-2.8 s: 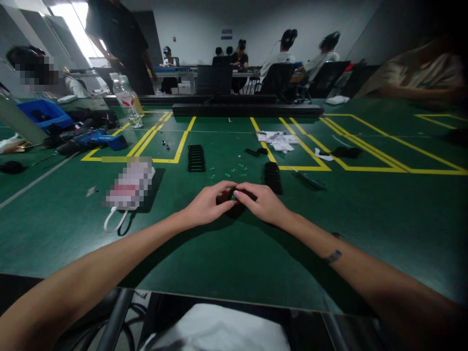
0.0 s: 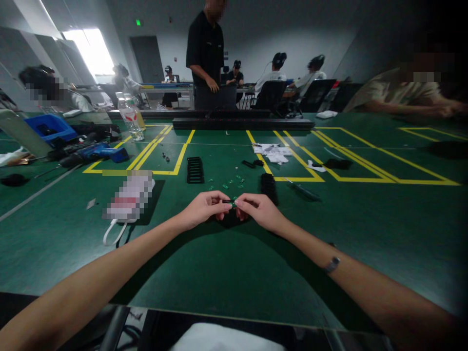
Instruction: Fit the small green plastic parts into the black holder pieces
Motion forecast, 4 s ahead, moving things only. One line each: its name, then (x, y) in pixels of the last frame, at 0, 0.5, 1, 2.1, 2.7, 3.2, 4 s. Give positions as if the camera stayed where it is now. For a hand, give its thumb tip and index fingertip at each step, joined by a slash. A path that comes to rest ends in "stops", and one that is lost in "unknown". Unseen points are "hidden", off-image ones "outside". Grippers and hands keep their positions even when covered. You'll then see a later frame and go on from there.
right hand: (236, 202)/(238, 212) (236, 203)/(237, 212) (236, 203)/(237, 212) (235, 203)/(236, 211) (236, 203)/(235, 210) (235, 203)/(228, 200) (234, 204)/(229, 201)

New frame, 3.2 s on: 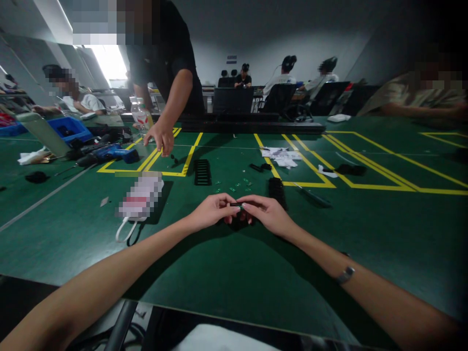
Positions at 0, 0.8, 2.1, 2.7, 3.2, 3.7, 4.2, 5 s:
right hand: (244, 207)/(236, 203) (242, 207)/(236, 204) (244, 207)/(238, 204) (243, 207)/(238, 205) (243, 210)/(241, 210) (243, 211)/(241, 210) (243, 212)/(242, 212) (243, 212)/(242, 213)

